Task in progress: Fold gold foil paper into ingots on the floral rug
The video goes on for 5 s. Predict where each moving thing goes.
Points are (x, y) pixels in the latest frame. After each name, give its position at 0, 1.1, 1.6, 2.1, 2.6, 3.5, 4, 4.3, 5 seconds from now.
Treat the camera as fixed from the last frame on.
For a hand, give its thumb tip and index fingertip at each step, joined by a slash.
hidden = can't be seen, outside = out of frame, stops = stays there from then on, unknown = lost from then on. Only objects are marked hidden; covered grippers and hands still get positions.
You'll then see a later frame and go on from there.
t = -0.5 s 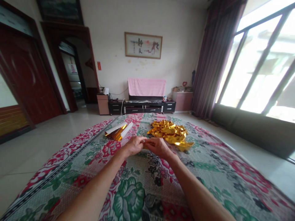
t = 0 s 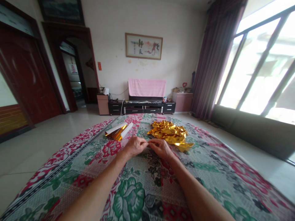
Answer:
folded gold foil paper: (148, 144) (146, 144) (147, 143) (146, 140) (146, 140) (145, 140) (144, 140) (146, 139) (146, 138)
left hand: (146, 144)/(148, 145) (144, 142)/(147, 143) (142, 141)/(146, 140) (142, 141)/(145, 139) (143, 142)/(146, 139) (141, 142)/(144, 137) (141, 143)/(143, 138) (140, 141)/(143, 137) (141, 140)/(144, 136)
right hand: (150, 144)/(147, 145) (151, 142)/(147, 142) (151, 140)/(148, 142) (151, 139)/(148, 138) (151, 141)/(148, 139) (151, 141)/(147, 139) (151, 141)/(147, 139) (151, 141)/(149, 136) (150, 141)/(150, 135)

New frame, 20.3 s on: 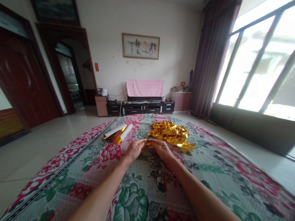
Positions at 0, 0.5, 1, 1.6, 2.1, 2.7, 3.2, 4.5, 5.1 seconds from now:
folded gold foil paper: (148, 144) (147, 144) (147, 144) (147, 144) (145, 142) (143, 141) (146, 143) (148, 136) (151, 127)
left hand: (145, 142)/(148, 139) (145, 142)/(147, 139) (145, 142)/(147, 139) (144, 142)/(147, 139) (142, 139)/(144, 142) (137, 135)/(138, 142) (137, 143)/(141, 138) (138, 137)/(142, 137) (143, 128)/(145, 127)
right hand: (150, 143)/(145, 141) (150, 144)/(145, 141) (150, 144)/(145, 142) (150, 144)/(145, 142) (153, 140)/(151, 134) (154, 143)/(150, 143) (156, 143)/(151, 142) (159, 145)/(154, 139) (157, 144)/(153, 146)

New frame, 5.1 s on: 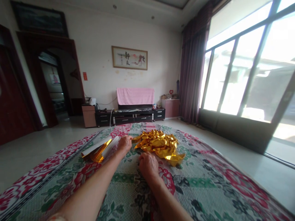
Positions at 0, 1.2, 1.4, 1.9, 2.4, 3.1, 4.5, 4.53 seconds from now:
gold foil sheet: (100, 150) (100, 150) (100, 150) (102, 147) (104, 147) (106, 146) (135, 147) (135, 146)
left hand: (130, 139)/(133, 139) (129, 143)/(133, 139) (122, 146)/(125, 143) (106, 151)/(107, 146) (105, 152)/(109, 149) (106, 153)/(107, 150) (130, 165)/(132, 166) (131, 165)/(132, 165)
right hand: (144, 159)/(140, 161) (143, 158)/(140, 161) (143, 160)/(138, 161) (122, 165)/(118, 163) (121, 168)/(117, 167) (122, 168)/(117, 167) (133, 152)/(133, 147) (133, 152)/(132, 148)

